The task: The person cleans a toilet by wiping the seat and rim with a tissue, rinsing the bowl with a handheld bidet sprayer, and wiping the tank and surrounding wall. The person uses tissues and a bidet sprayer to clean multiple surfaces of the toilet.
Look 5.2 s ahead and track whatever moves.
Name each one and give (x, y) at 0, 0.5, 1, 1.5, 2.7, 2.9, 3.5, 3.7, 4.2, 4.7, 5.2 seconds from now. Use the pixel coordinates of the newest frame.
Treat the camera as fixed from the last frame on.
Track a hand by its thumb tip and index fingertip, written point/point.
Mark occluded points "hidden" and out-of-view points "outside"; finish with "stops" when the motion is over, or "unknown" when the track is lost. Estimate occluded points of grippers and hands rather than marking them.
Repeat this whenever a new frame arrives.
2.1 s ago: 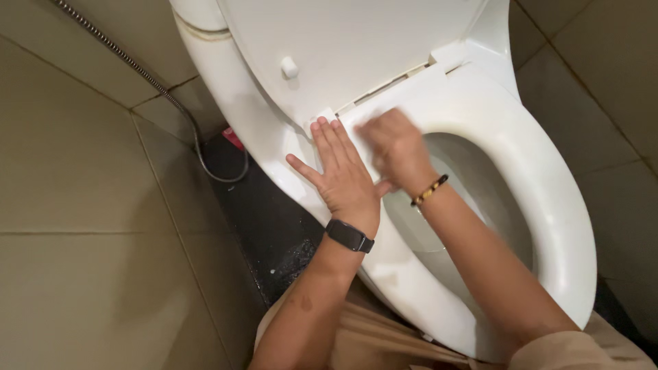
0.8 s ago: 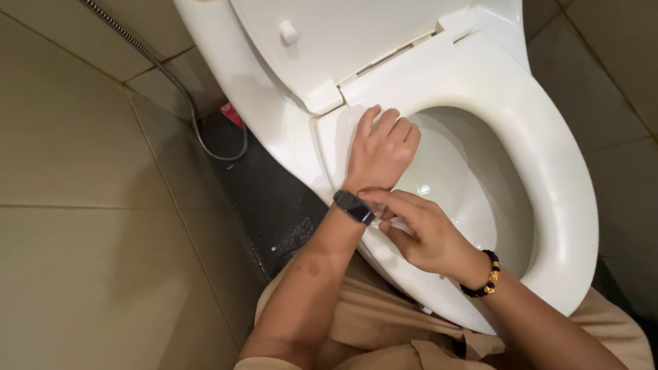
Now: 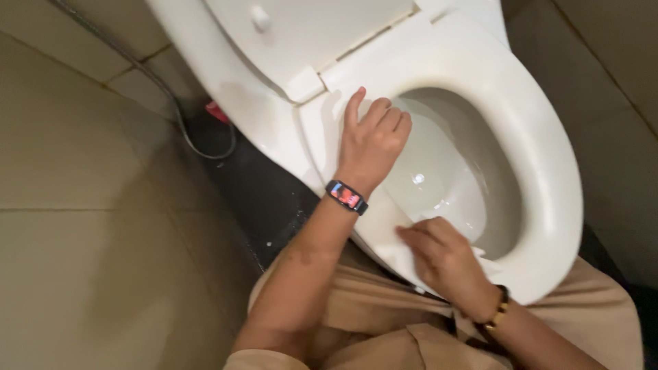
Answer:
white tissue: (478, 259) (509, 267) (575, 279) (548, 261) (533, 199) (515, 131) (562, 185) (549, 263) (586, 275) (526, 259) (469, 244)
left hand: (396, 127)/(402, 121) (450, 218)/(445, 207) (469, 292)/(482, 236) (466, 289)/(474, 236) (460, 286)/(456, 280) (463, 281)/(452, 290) (459, 284)/(453, 276) (463, 288)/(457, 276) (474, 307)/(472, 260) (360, 149)/(372, 132) (330, 163)/(348, 142)
right hand: (419, 247)/(402, 232) (451, 291)/(440, 264) (530, 260)/(517, 239) (563, 212)/(552, 197) (517, 145)/(503, 136) (481, 76)/(484, 76) (506, 196)/(490, 185) (518, 227)/(503, 211) (521, 269)/(502, 256) (383, 226)/(359, 219) (432, 285)/(403, 265)

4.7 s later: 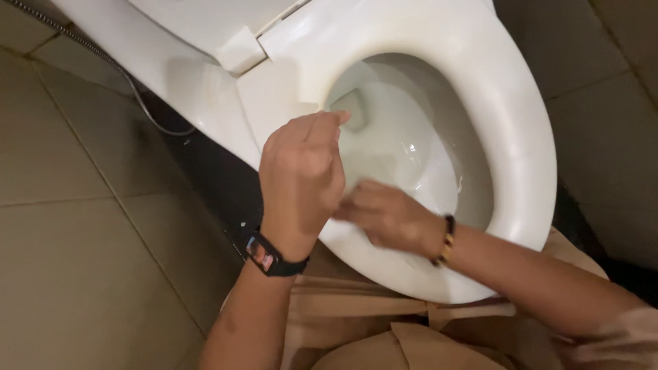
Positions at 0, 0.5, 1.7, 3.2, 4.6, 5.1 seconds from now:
white tissue: (519, 258) (457, 242) (576, 180) hidden hidden hidden
left hand: (328, 141)/(343, 118) (295, 155)/(315, 130) (377, 193)/(379, 167) unknown
right hand: (362, 219)/(334, 215) (415, 284)/(383, 265) (527, 200)/(507, 176) unknown

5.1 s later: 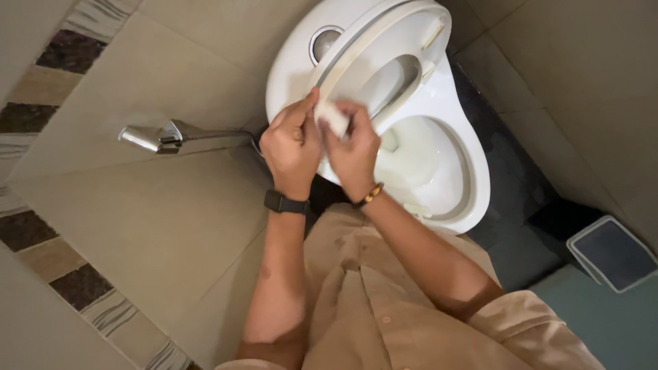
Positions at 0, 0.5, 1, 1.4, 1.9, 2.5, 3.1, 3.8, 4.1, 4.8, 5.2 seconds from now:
white tissue: (331, 117) (347, 80) (368, 61) (371, 61) (332, 110) (355, 80) (391, 60) (413, 57) (415, 59) (409, 36) (432, 56)
white toilet seat: (382, 74) (380, 75) (378, 77) (377, 80) (383, 77) (375, 76) (371, 83) (356, 86) (351, 92) (351, 90) (350, 87)
left hand: (309, 108)/(312, 87) (313, 101)/(311, 98) (315, 107)/(314, 101) (313, 108)/(313, 97) (313, 106)/(314, 93) (303, 106)/(306, 88) (304, 110)/(302, 99) (356, 113)/(372, 68) (356, 107)/(375, 66) (389, 63)/(396, 46) (374, 96)/(382, 77)
right hand: (325, 115)/(341, 100) (352, 65)/(368, 64) (369, 47)/(382, 51) (370, 40)/(383, 46) (333, 105)/(335, 89) (376, 70)/(370, 47) (397, 52)/(398, 31) (420, 49)/(430, 36) (419, 47)/(426, 37) (402, 41)/(414, 18) (440, 40)/(447, 35)

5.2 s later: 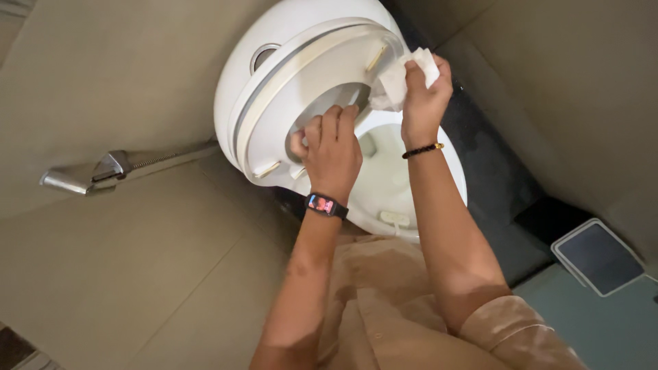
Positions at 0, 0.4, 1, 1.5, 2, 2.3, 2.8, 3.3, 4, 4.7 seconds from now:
white tissue: (405, 78) (375, 64) (268, 155) (247, 187) (271, 180) (332, 120) (297, 159) (285, 173) (279, 176) (353, 114)
white toilet seat: (321, 108) (317, 108) (301, 100) (298, 110) (292, 105) stops
left hand: (343, 126)/(350, 107) (335, 154)/(343, 136) (237, 185)/(221, 183) (229, 182)/(223, 177) (233, 187)/(222, 180) (246, 190)/(240, 187) (267, 185)/(266, 182) (273, 179)/(273, 176) (271, 183)/(278, 176) (293, 182)/(293, 176)
right hand: (412, 62)/(420, 56) (378, 53)/(391, 49) (275, 157)/(278, 141) (262, 189)/(245, 178) (280, 185)/(269, 171) (325, 125)/(328, 114) (305, 155)/(303, 148) (288, 173)/(290, 163) (284, 164)/(285, 163) (349, 113)/(355, 106)

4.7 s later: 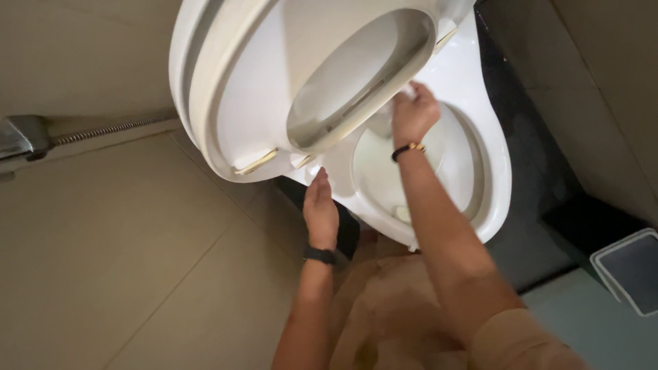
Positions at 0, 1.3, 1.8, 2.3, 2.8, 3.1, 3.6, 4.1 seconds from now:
white tissue: (407, 95) (472, 52) (444, 91) (475, 83) (522, 163) (518, 168) (525, 209) (441, 259)
left hand: (324, 182)/(323, 171) (452, 161)/(449, 137) (457, 150)/(448, 124) (459, 157)/(451, 129) (478, 188)/(479, 161) (483, 216)/(489, 191) (478, 260)/(482, 244) (437, 279)/(435, 268)
right hand: (402, 93)/(411, 83) (478, 72)/(468, 54) (458, 107)/(450, 91) (488, 107)/(475, 97) (531, 172)/(516, 160) (533, 184)/(518, 170) (538, 216)/(526, 203) (453, 278)/(445, 265)

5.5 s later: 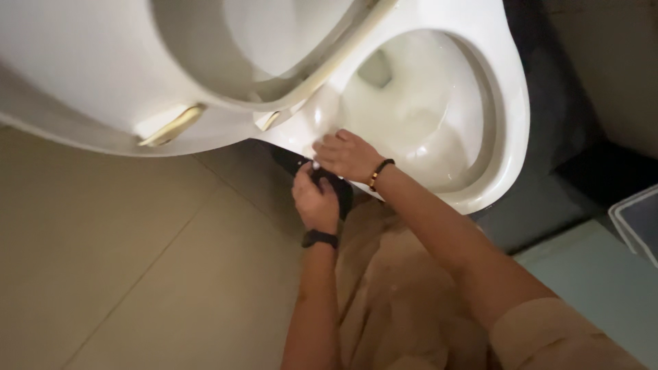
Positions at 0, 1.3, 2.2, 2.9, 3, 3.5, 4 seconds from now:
white tissue: (317, 159) (314, 114) stops
chrome handheld bidet sprayer: hidden outside (492, 227) (497, 235) (496, 234) (494, 232) (493, 225)
left hand: (322, 178)/(310, 163) outside (499, 249)/(484, 227) (493, 255)/(485, 234) (492, 256)/(485, 234) (486, 257)/(484, 234) (483, 251)/(483, 223)
right hand: (327, 161)/(319, 154) (319, 225)/(301, 217) (511, 230)/(475, 230) (505, 242)/(477, 234) (502, 243)/(476, 236) (496, 244)/(475, 234) (493, 244)/(482, 223)

